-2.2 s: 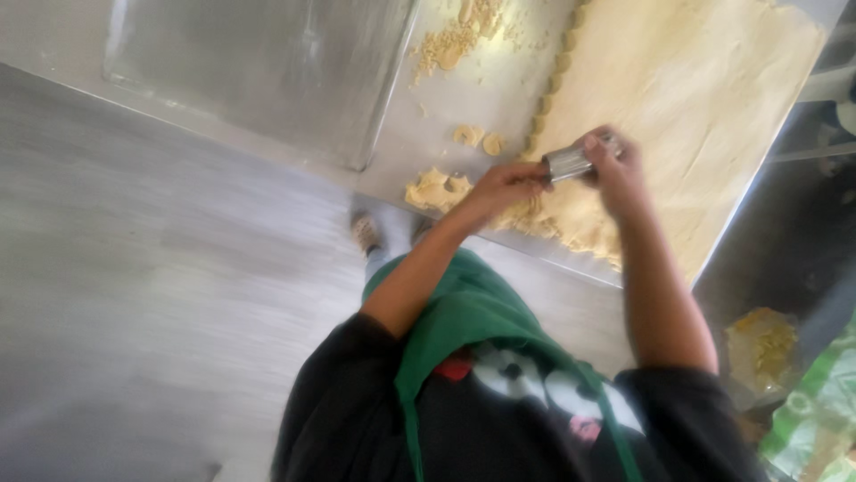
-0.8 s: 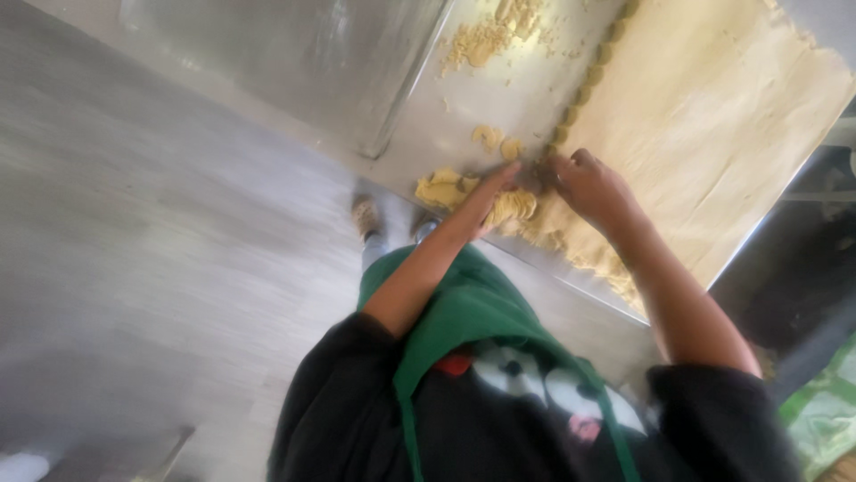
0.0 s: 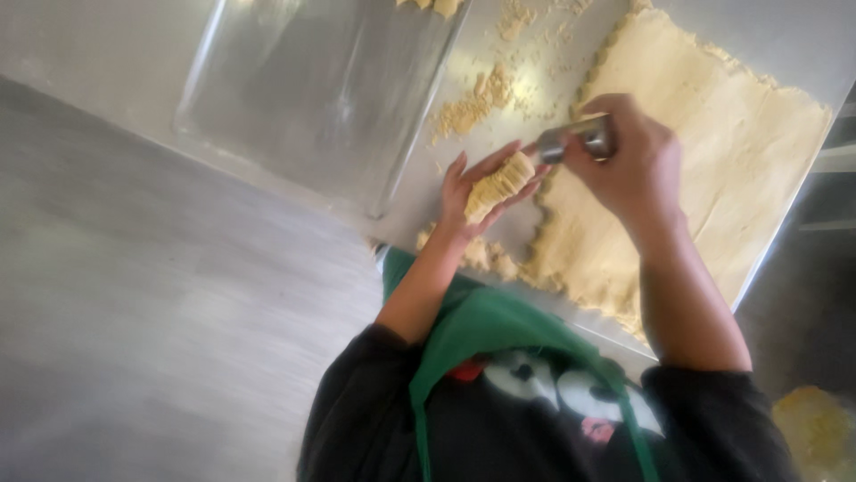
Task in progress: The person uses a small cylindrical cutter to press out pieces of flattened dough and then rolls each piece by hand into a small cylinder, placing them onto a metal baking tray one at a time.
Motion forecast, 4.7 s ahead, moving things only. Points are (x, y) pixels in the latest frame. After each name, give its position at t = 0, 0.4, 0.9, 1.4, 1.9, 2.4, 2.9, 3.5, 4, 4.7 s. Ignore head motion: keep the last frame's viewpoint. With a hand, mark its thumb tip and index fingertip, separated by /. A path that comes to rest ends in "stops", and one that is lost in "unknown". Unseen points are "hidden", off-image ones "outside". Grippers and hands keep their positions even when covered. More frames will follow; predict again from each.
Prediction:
small cylindrical metal cutter: (575, 141) (510, 176) (518, 148) (615, 197) (623, 200) (605, 201) (590, 202) (639, 284) hidden hidden
stack of cut dough rounds: (499, 186) (453, 153) (394, 60) outside stops
small dough piece: hidden hidden hidden hidden (494, 197) (448, 81) (337, 34) hidden hidden hidden
clump of dough scraps: (481, 254) (481, 254) (481, 254) (481, 254) (481, 254) (481, 254) (481, 254) (481, 254) (481, 208) (470, 142)
left hand: (460, 147)/(521, 140) (422, 119)/(466, 114) outside (475, 199)/(478, 174) (490, 187)/(499, 180) (453, 89)/(439, 72) (330, 33)/(327, 19) (385, 15)/outside (520, 249)/(524, 234) (539, 170)/(540, 167)
right hand: (569, 129)/(590, 108) (532, 157)/(513, 146) (537, 134)/(520, 118) (635, 190)/(611, 187) (605, 201)/(624, 193) (603, 135)/(603, 136) (600, 200)/(599, 204) (665, 300)/(645, 280) (530, 244)/(527, 229) (526, 211)/(537, 215)

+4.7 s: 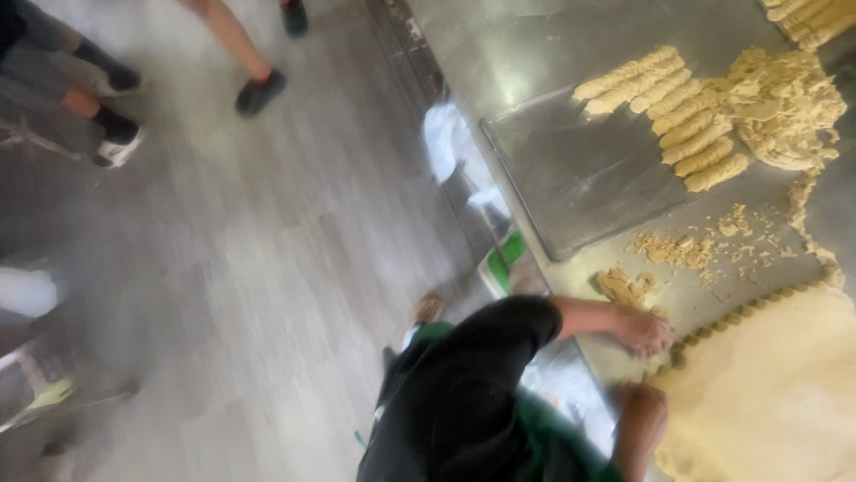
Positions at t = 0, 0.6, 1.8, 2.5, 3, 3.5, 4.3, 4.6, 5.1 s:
small cylindrical metal cutter: hidden hidden (642, 289) (642, 289) (642, 289) (642, 289) (637, 291) (680, 316) (749, 336)
metal baking tray: (609, 158) (609, 158) (609, 158) (609, 158) (685, 222) (731, 272) (711, 235) stops
clump of dough scraps: (625, 288) (658, 424) outside outside stops
left hand: (659, 355)/(660, 355) (528, 399)/(535, 398) (791, 347)/(802, 299) (809, 218)/(827, 180) (572, 165)/(560, 161) (599, 212)/(583, 205) (628, 314)/(634, 265) (672, 321)/(675, 296) (712, 340)/(744, 309)
right hand: (627, 379)/(633, 392) (606, 315)/(620, 308) (784, 347)/outside (735, 317)/(734, 311) (663, 305)/(658, 311) (703, 355)/(697, 359) (774, 338)/(781, 333) (719, 330)/(718, 315) (733, 331)/(742, 325)

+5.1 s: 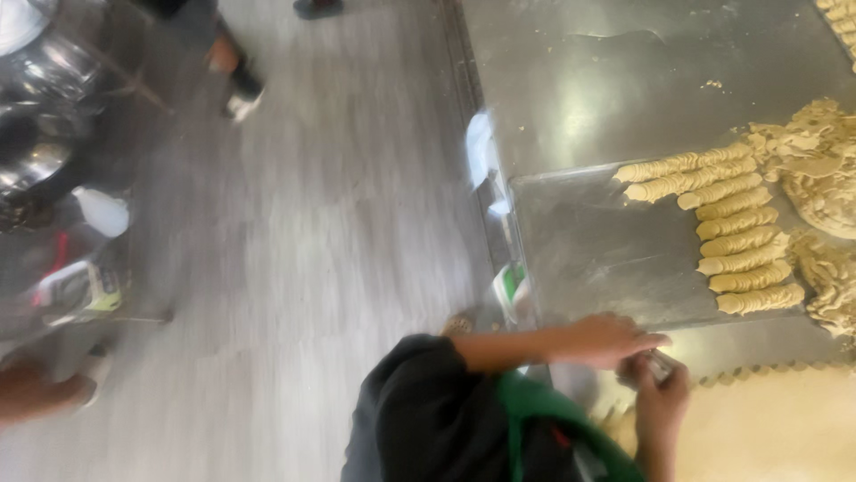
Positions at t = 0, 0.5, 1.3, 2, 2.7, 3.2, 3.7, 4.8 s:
small cylindrical metal cutter: (654, 364) (674, 419) (670, 422) (653, 424) (699, 424) (665, 403) (660, 401) (735, 441)
stack of cut dough rounds: hidden hidden hidden hidden hidden (579, 397) (583, 421) (602, 406)
left hand: (624, 363)/(664, 342) (595, 408)/(598, 394) (614, 415)/(619, 411) (602, 432)/(606, 424) (638, 410)/(644, 431) (596, 383)/(591, 397) (597, 416)/(611, 419) (619, 396)/(628, 404)
right hand: (647, 361)/(658, 358) (654, 430)/(680, 436) (652, 437)/(677, 441) (639, 422)/(661, 430) (682, 438)/(699, 446) (646, 416)/(669, 421) (642, 406)/(659, 414) (719, 449)/(733, 454)

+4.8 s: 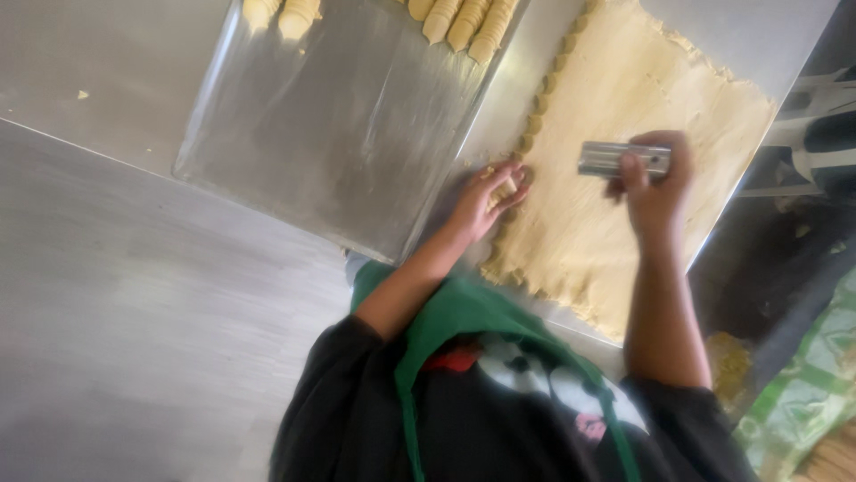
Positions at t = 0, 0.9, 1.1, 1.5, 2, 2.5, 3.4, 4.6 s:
small cylindrical metal cutter: (623, 161) (534, 154) (550, 153) (571, 161) (591, 147) (573, 143) (612, 137) (550, 138)
stack of cut dough rounds: (500, 191) (506, 220) (514, 213) (507, 186) (509, 187) (503, 189) (527, 183) (512, 195)
left hand: (505, 170)/(517, 163) (512, 198)/(511, 169) (524, 199)/(521, 160) (521, 162)/(543, 154) (510, 165)/(527, 153) (501, 157)/(522, 153) (546, 150)/(564, 149) (512, 150)/(527, 143)
right hand: (612, 154)/(625, 145) (533, 167)/(545, 139) (548, 154)/(556, 146) (577, 153)/(591, 142) (586, 143)/(606, 132) (563, 143)/(584, 132) (614, 128)/(616, 125) (549, 147)/(560, 113)

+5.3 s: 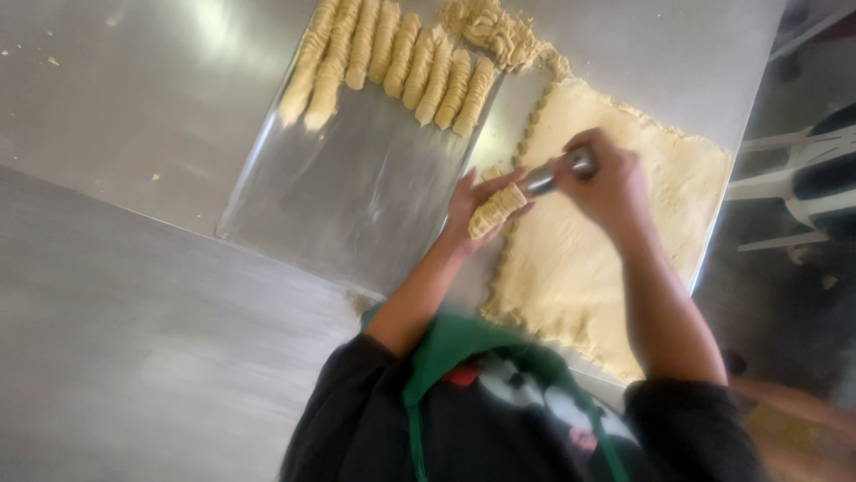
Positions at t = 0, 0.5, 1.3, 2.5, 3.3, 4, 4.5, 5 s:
small cylindrical metal cutter: (558, 171) (502, 235) (592, 290) (542, 180) (533, 188) (588, 177) (550, 174) (535, 169)
stack of cut dough rounds: (496, 212) (474, 225) (348, 133) stops
stack of cut dough rounds: hidden hidden hidden hidden hidden (526, 206) (513, 217) (512, 221)
left hand: (471, 167)/(523, 172) (438, 190)/(489, 189) (445, 168)/(439, 134) (506, 253)/(506, 240) (524, 220)/(516, 194) (529, 185)/(540, 182) (504, 195)/(528, 197) (511, 197)/(517, 187)
right hand: (565, 159)/(577, 147) (510, 217)/(503, 202) (612, 280)/(596, 268) (534, 184)/(552, 171) (535, 195)/(539, 180) (575, 173)/(596, 160) (539, 172)/(558, 161) (524, 163)/(540, 159)

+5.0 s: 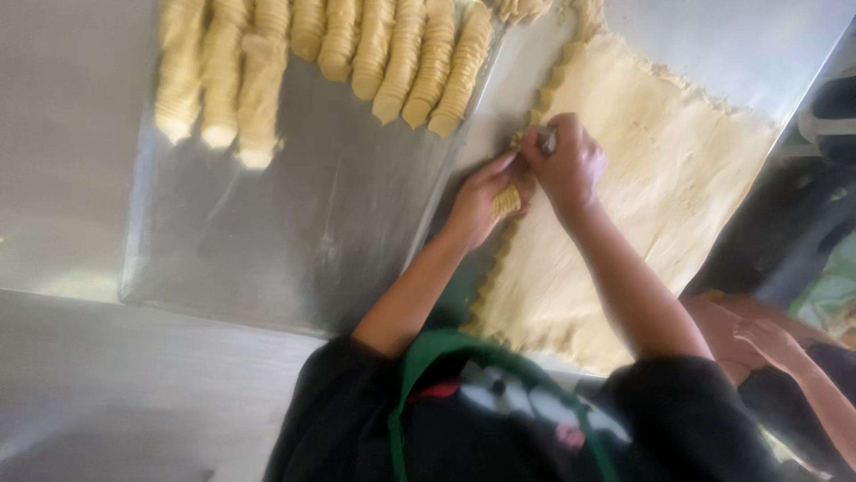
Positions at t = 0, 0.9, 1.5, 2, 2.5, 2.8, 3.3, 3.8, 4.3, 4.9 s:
small cylindrical metal cutter: (542, 141) (584, 190) (568, 119) (550, 125) (587, 144) (630, 115) (576, 98) (570, 86) (562, 83) (619, 115)
stack of cut dough rounds: (504, 202) (529, 197) (507, 183) (514, 193) (519, 176) (515, 172) (506, 173) (513, 165) (511, 156) (506, 138)
left hand: (505, 173)/(516, 153) (530, 178)/(559, 162) (501, 159)/(534, 156) (513, 138)/(536, 145) (497, 120)/(559, 132) (486, 126)/(543, 134) (482, 126)/(538, 133) (524, 145)/(534, 113) (516, 109)/(529, 92) (483, 77)/(554, 83)
right hand: (529, 131)/(551, 127) (589, 181)/(618, 171) (558, 120)/(587, 108) (555, 132)/(566, 112) (595, 133)/(614, 124) (623, 117)/(650, 106) (564, 89)/(590, 80) (559, 82)/(580, 74) (553, 91)/(574, 70) (625, 107)/(649, 74)

